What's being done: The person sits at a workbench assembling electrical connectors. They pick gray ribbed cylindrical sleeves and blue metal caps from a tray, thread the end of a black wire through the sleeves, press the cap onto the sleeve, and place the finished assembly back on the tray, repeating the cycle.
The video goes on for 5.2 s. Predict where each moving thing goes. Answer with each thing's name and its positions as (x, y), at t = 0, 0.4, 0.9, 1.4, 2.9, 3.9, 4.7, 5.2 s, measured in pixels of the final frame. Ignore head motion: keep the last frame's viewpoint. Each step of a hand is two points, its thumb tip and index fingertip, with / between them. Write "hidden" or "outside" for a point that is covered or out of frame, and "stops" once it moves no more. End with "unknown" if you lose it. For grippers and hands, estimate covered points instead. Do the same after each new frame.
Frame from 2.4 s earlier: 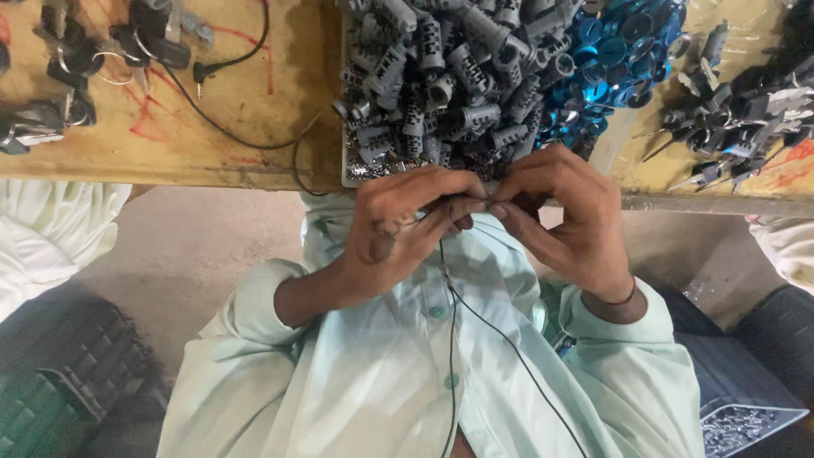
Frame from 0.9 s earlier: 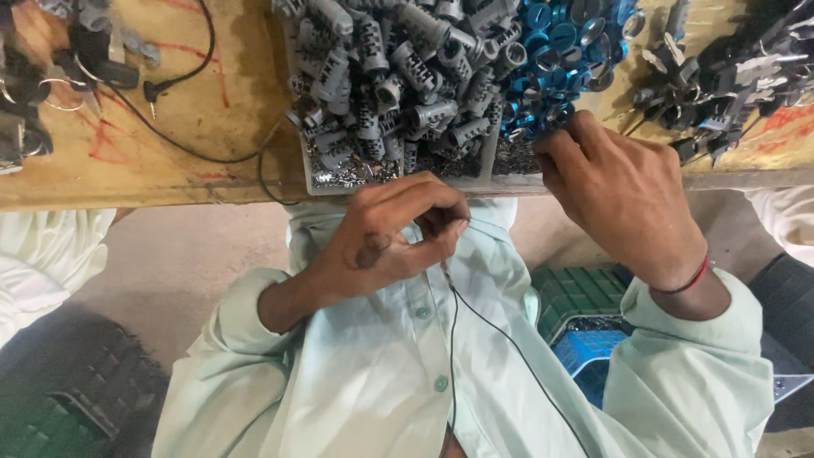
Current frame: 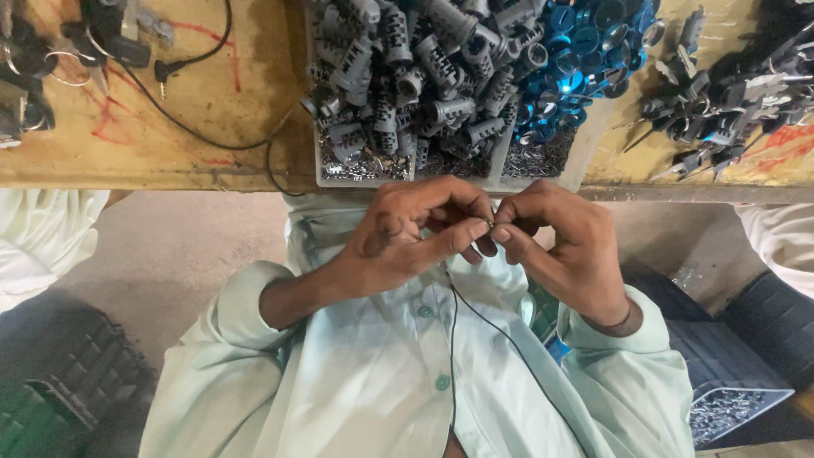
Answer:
gray slotted cylindrical sleeve: hidden hidden hidden (498, 211) (489, 223) (497, 228) (497, 261) (487, 251)
blue metal cap: hidden hidden hidden hidden hidden (548, 188) (510, 252) (499, 250)
left hand: (475, 228)/(482, 216) (479, 231)/(478, 209) (464, 251)/(471, 246) (478, 227)/(478, 225) (478, 233)/(481, 215) (486, 240)/(487, 222) (483, 269)/(485, 252) (476, 270)/(477, 253)
right hand: (497, 230)/(505, 225) (497, 228)/(505, 218) (478, 255)/(484, 228) (497, 213)/(499, 188) (546, 139)/(558, 135) (557, 196)/(565, 164) (523, 264)/(532, 248) (506, 234)/(514, 229)

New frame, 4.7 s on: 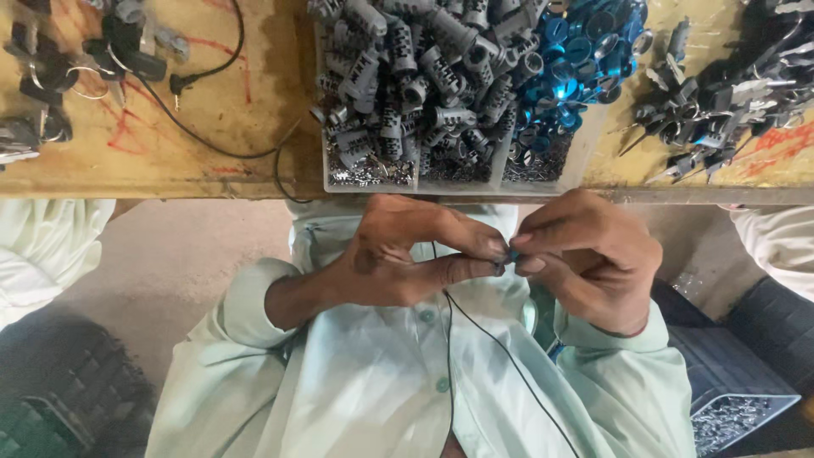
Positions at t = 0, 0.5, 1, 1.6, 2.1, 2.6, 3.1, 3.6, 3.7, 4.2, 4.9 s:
gray slotted cylindrical sleeve: (500, 262) (490, 253) (496, 222) hidden hidden (506, 223) (538, 232) (571, 242) (740, 185) (642, 116) (642, 116)
blue metal cap: (513, 254) (502, 252) (516, 220) (513, 232) (510, 244) (524, 228) (550, 240) hidden hidden hidden hidden
bunch of black-headed keys: (664, 117) (664, 117) (664, 117) (664, 117) (674, 108) (756, 214) (589, 237) (601, 240) (702, 214) (678, 147) (678, 147)
left hand: (486, 270)/(489, 253) (480, 271)/(480, 254) (478, 240)/(484, 228) (488, 246)/(514, 205) (500, 253)/(519, 228) (502, 233)/(530, 212) (526, 243)/(557, 210) (528, 272)/(537, 201) (500, 234)/(503, 185) (341, 208)/(360, 182) (352, 207)/(372, 176)
right hand: (525, 265)/(533, 250) (508, 237)/(516, 231) (528, 236)/(529, 210) (489, 234)/(504, 211) (673, 96)/(691, 79) outside (602, 237)/(608, 215) (614, 224)/(625, 175) (703, 165)/(749, 109) (549, 168)/(560, 162) (498, 198)/(473, 184)

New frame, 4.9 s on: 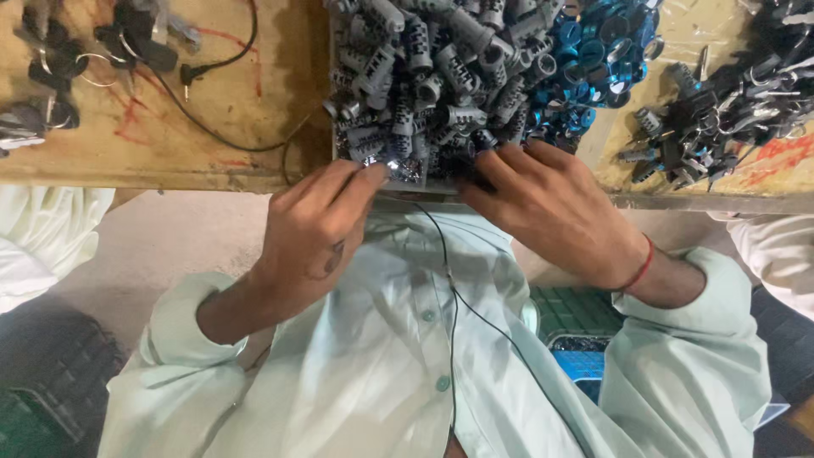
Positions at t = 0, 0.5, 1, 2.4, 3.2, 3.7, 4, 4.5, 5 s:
small metal piece: hidden hidden (485, 192) hidden (541, 151) hidden hidden hidden hidden
left hand: (358, 204)/(379, 173) (415, 201)/(416, 183) (469, 203)/(474, 182) (476, 228)/(478, 214) (518, 177)/(525, 171) (524, 184)/(529, 175) (487, 245)/(494, 233) (487, 266)/(489, 261) (482, 285)/(480, 277)
right hand: (503, 198)/(478, 184) (501, 187)/(493, 174) (501, 197)/(502, 189) (504, 212)/(513, 195) (547, 158)/(556, 152) (543, 155)/(550, 154) (509, 224)/(510, 223) (496, 181)/(510, 162) (463, 188)/(478, 170)

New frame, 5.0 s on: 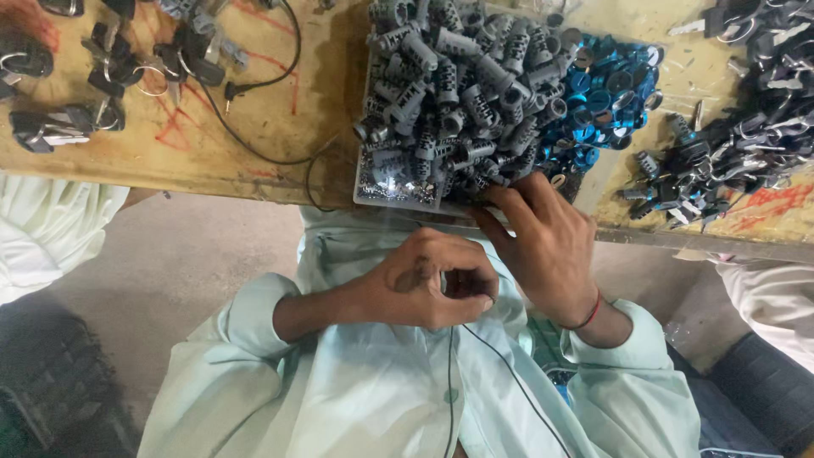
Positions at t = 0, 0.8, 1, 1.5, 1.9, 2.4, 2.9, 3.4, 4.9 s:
gray slotted cylindrical sleeve: hidden (501, 244) (497, 251) (499, 250) (501, 250) (510, 247) (511, 236) hidden (645, 219)
blue metal cap: hidden hidden hidden hidden (589, 180) (522, 252) (508, 250) (499, 266) hidden
left hand: (486, 306)/(484, 299) (484, 255)/(480, 250) (484, 257)/(471, 257) (495, 257)/(502, 234) (490, 266)/(500, 247) (491, 261)/(497, 254) (492, 261)/(485, 258) (490, 268)/(504, 247) (403, 205)/(398, 192)
right hand: (472, 213)/(487, 197) (515, 236)/(508, 226) (519, 245)/(500, 236) (498, 262)/(512, 231) (587, 192)/(600, 189) (532, 266)/(535, 243) (523, 258)/(530, 248) (629, 208)/(627, 191) (693, 185)/(707, 165)

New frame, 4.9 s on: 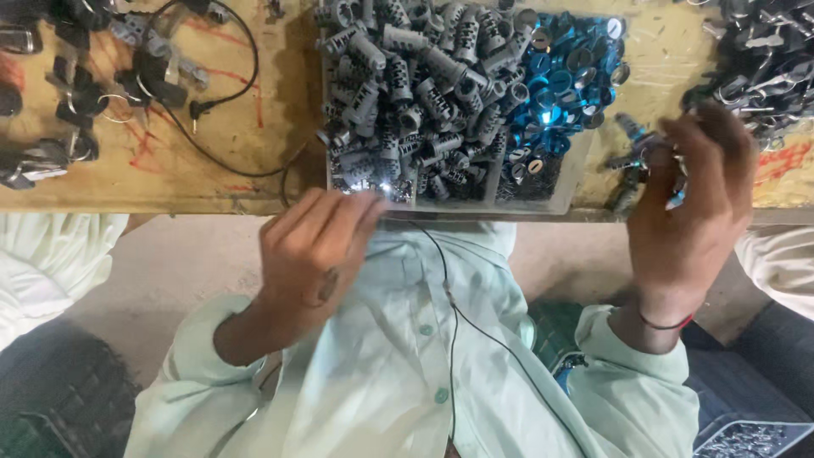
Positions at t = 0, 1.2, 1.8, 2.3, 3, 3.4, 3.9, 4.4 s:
small metal piece: hidden hidden hidden (485, 227) (484, 217) (475, 222) (473, 214) hidden
left hand: (382, 206)/(373, 193) (361, 205)/(365, 187) (353, 220)/(369, 196) (468, 234)/(479, 216) (468, 226)/(472, 204) (459, 224)/(468, 203) (461, 219)/(462, 205) (450, 219)/(451, 213)
right hand: (673, 157)/(684, 135) (503, 191)/(505, 184) (496, 195)/(500, 193) (497, 223)/(487, 223) (494, 217)/(484, 218) (483, 221)/(492, 213) (479, 217)/(493, 203) (497, 201)/(503, 184)

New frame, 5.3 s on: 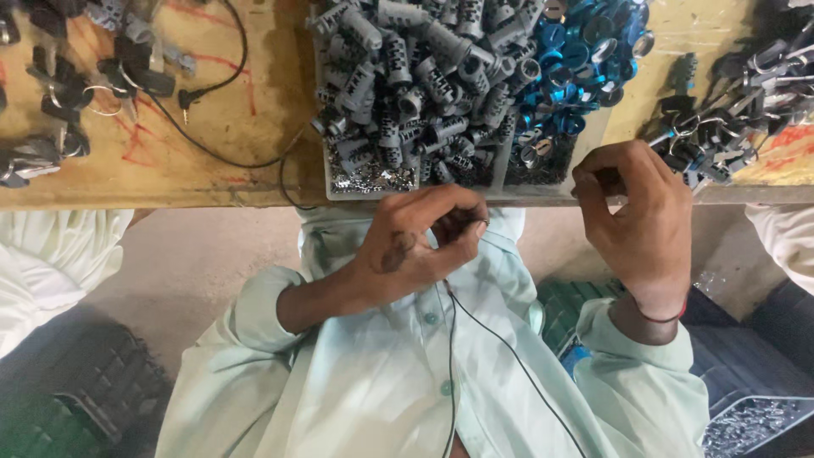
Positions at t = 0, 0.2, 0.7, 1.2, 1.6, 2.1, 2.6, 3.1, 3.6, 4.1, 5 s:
gray slotted cylindrical sleeve: hidden hidden hidden hidden hidden hidden hidden (500, 209) (490, 203) (482, 211) hidden
left hand: (483, 231)/(481, 215) (483, 227)/(482, 212) (477, 222)/(484, 213) (471, 224)/(475, 211) (462, 240)/(466, 225) (471, 265)/(472, 260) (469, 262)/(470, 255) (469, 226)/(478, 220) (475, 221)/(474, 215) (471, 222)/(461, 220) (468, 249)/(486, 234)
right hand: (581, 175)/(589, 174) (584, 175)/(588, 171) (499, 224)/(507, 213) (489, 224)/(500, 210) (478, 233)/(489, 224) (474, 180)/(481, 165) (485, 177)/(492, 168) (502, 222)/(526, 196) (490, 213)/(480, 176) (512, 222)/(480, 192) (561, 172)/(577, 165)

